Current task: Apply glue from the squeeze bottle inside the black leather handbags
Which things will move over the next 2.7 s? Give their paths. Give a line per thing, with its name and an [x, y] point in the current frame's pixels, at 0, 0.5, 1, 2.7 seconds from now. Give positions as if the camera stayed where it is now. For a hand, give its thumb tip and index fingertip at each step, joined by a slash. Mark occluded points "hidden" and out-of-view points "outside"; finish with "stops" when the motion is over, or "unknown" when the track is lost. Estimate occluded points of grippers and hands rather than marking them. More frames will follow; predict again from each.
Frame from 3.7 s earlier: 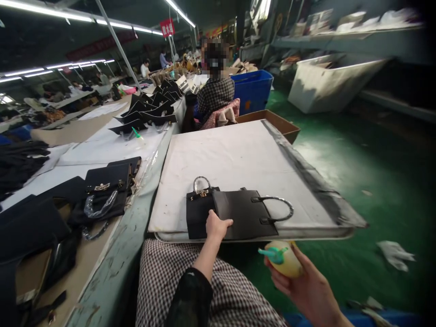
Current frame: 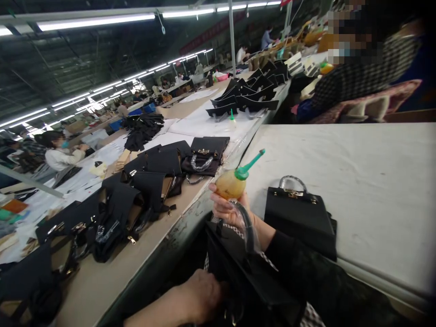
yellow glue squeeze bottle with green nozzle: [231, 184] [244, 184] [333, 251] [297, 262]
black leather handbag with wrapped handles: [249, 282] [236, 281] [245, 255] [235, 293]
left hand: [217, 306]/[220, 303] [200, 226]/[201, 234] [218, 212]/[220, 210] unknown
right hand: [229, 180]/[218, 189] [250, 177]/[234, 185] [340, 234]/[305, 239] [296, 233]/[262, 245]

